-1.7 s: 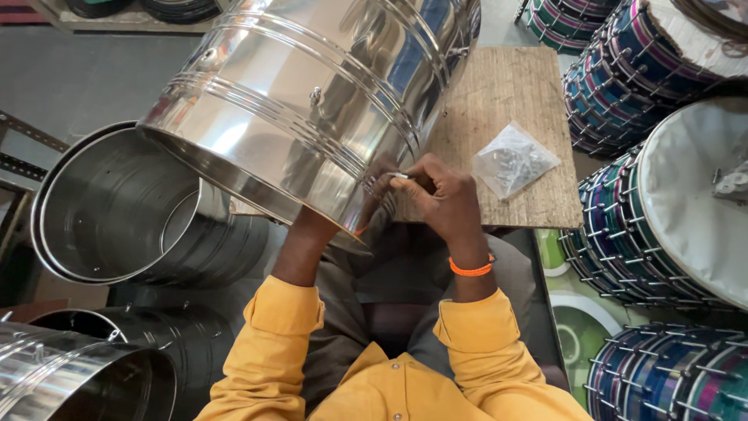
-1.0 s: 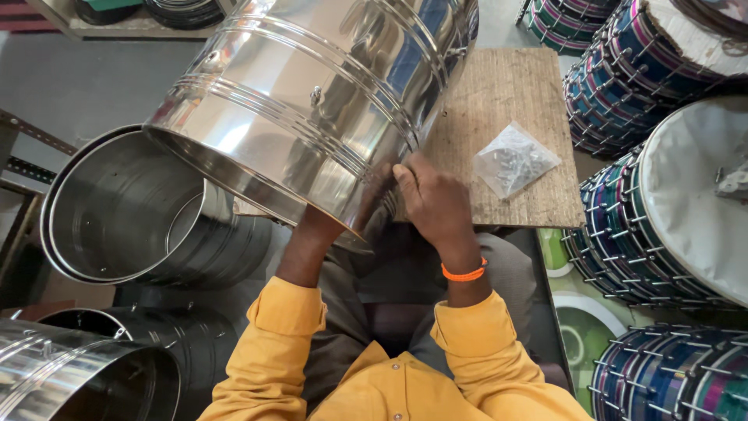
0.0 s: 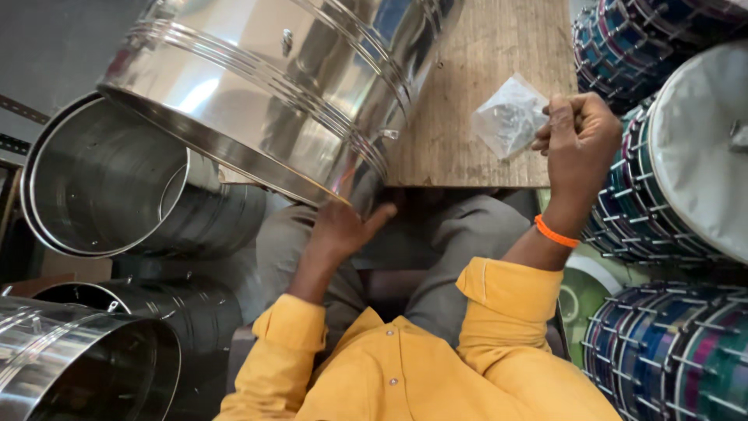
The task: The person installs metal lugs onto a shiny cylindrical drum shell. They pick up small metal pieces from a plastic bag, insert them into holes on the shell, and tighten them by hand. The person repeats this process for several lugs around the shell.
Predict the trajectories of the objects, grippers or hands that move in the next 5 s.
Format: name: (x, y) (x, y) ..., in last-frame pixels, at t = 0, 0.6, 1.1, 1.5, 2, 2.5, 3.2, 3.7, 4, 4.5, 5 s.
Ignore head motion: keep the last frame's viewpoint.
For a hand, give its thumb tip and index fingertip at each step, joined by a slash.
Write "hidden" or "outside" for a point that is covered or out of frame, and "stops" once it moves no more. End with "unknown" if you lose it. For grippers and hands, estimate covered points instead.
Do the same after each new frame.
shiny steel drum shell: (280, 70) (329, 98) (272, 104) (246, 83) (231, 40) (253, 33) (190, 70) stops
small metal lug: hidden hidden hidden hidden hidden hidden (362, 194) (345, 212) (342, 212) (349, 221) (346, 218)
left hand: (388, 216)/(358, 179) (405, 194)/(391, 162) (371, 178)/(364, 164) (350, 183)/(342, 173) (370, 203)/(363, 190) (365, 221)/(342, 213) (334, 227)/(315, 195) (338, 225)/(333, 210) (339, 221)/(334, 212) (326, 229)/(323, 219) (319, 222)/(322, 220)
right hand: (557, 98)/(552, 116) (544, 116)/(542, 115) (485, 157)/(483, 145) (502, 144)/(496, 127) (499, 125)/(500, 118) (503, 125)/(499, 116) (384, 180)/(385, 172) (363, 208)/(356, 193) (358, 217)/(357, 205) (354, 227)/(346, 209) (351, 225)/(346, 206)

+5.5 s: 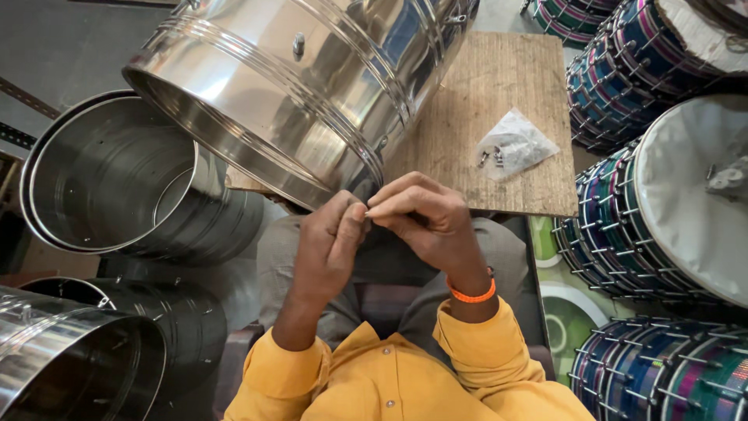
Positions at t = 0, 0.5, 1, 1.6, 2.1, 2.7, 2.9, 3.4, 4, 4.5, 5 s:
shiny steel drum shell: (304, 72) (304, 72) (304, 72) (304, 72) (304, 72) (306, 107) (299, 102) (285, 76) (311, 96) (297, 72) (297, 71)
small metal lug: (369, 213) (381, 210) (383, 207) (372, 209) (382, 208) (416, 146) (408, 144) (393, 138) (392, 135) (401, 132) (400, 133)
left hand: (361, 205)/(361, 224) (366, 209)/(365, 226) (364, 210)/(366, 218) (363, 209)/(368, 223) (347, 202)/(359, 215) (310, 176)/(313, 166) (329, 159)/(318, 138) (383, 151)/(384, 136) (418, 166)/(421, 156) (401, 142)/(396, 131) (396, 144)/(402, 127)
right hand: (377, 217)/(379, 207) (383, 219)/(384, 204) (384, 217)/(385, 198) (381, 217)/(381, 204) (393, 208)/(396, 197) (427, 152)/(429, 143) (417, 149)/(419, 137) (398, 145)/(399, 132) (399, 141)/(399, 129) (407, 134)/(405, 127) (406, 135)/(406, 127)

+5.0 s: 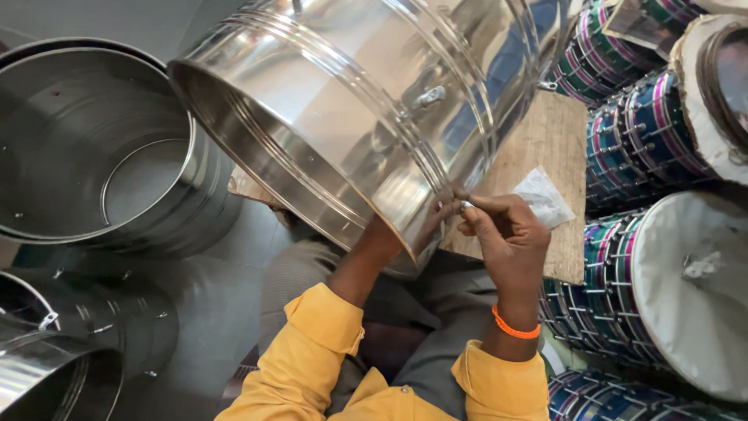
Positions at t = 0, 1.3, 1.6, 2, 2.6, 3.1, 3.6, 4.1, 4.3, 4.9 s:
left hand: (447, 206)/(454, 187) (452, 206)/(455, 189) (439, 205)/(449, 191) (434, 213)/(446, 190) (430, 208)/(444, 185) (438, 210)/(447, 189) (445, 211)/(448, 192) (439, 216)/(448, 192) (444, 210)/(449, 196) (440, 209)/(450, 187)

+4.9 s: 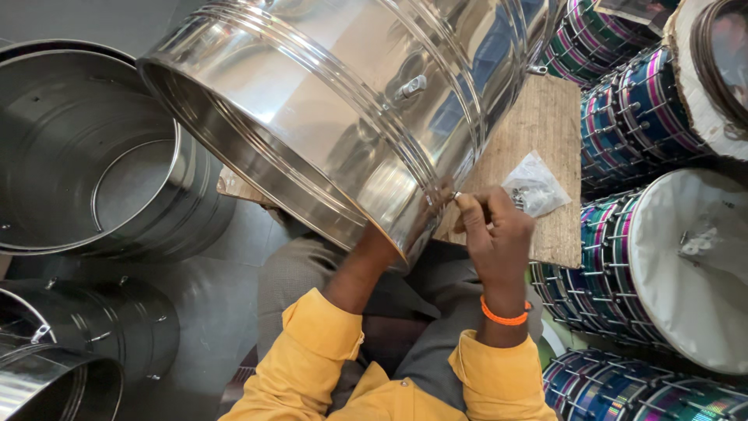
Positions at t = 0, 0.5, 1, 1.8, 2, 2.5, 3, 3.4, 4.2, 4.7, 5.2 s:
shiny steel drum shell: (351, 103) (346, 108) (342, 107) (338, 107) (344, 103) (389, 122) (408, 136) (375, 127) (378, 112) stops
small metal lug: (457, 195) (460, 200) (466, 200) (470, 205) (470, 207) (378, 77) stops
small metal lug: hidden hidden hidden hidden hidden hidden hidden hidden (511, 211) (473, 296) (457, 296)
left hand: (430, 202)/(439, 179) (447, 202)/(456, 193) (439, 208)/(446, 195) (443, 203)/(450, 206) (409, 197)/(416, 185) (431, 269)/(408, 224) (439, 260)/(424, 234) (412, 228)/(406, 214) (374, 297)/(371, 279) (467, 308)/(466, 288) (448, 308)/(448, 287)
right hand: (461, 198)/(464, 206) (456, 206)/(469, 194) (455, 205)/(469, 196) (458, 206)/(463, 203) (477, 207)/(480, 199) (589, 216)/(584, 217) (543, 210)/(539, 207) (503, 211)/(501, 199) (520, 221)/(517, 213) (491, 294)/(490, 285) (470, 303)/(468, 284)

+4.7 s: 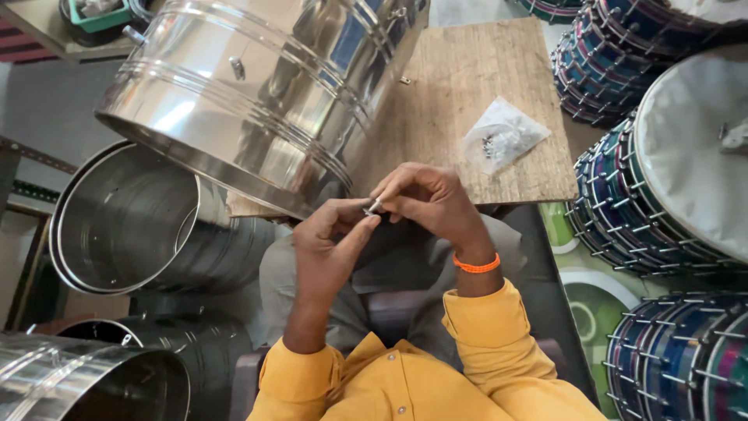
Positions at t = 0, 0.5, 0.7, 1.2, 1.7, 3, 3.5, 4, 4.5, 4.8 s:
shiny steel drum shell: (269, 88) (269, 88) (269, 88) (269, 88) (269, 88) (261, 102) (253, 113) (276, 104) (286, 105) (286, 103)
small metal lug: (373, 207) (362, 211) (361, 219) (357, 212) (354, 216) (366, 144) (334, 137) (339, 132) stops
left hand: (373, 220)/(367, 203) (358, 223)/(354, 206) (359, 228)/(356, 210) (352, 225)/(350, 207) (354, 226)/(352, 215) (277, 186)/(279, 179) (313, 147)/(328, 133) (363, 145)/(363, 129) (384, 159)/(387, 144) (375, 156)/(382, 143)
right hand: (388, 202)/(385, 195) (372, 214)/(368, 199) (370, 210)/(372, 209) (367, 216)/(365, 207) (368, 217)/(368, 207) (377, 153)/(373, 139) (346, 142)/(343, 130) stops

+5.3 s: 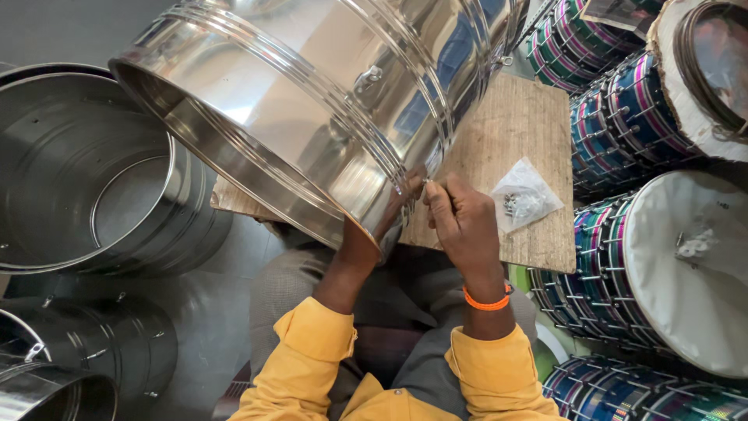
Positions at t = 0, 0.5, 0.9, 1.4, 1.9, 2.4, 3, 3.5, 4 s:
right hand: (430, 185)/(431, 202) (431, 184)/(431, 200) (430, 184)/(432, 200) (431, 185)/(433, 198) (430, 184)/(433, 199) (430, 185)/(432, 197) (441, 183)/(430, 208) (434, 192)/(439, 178) (438, 184)/(435, 194)

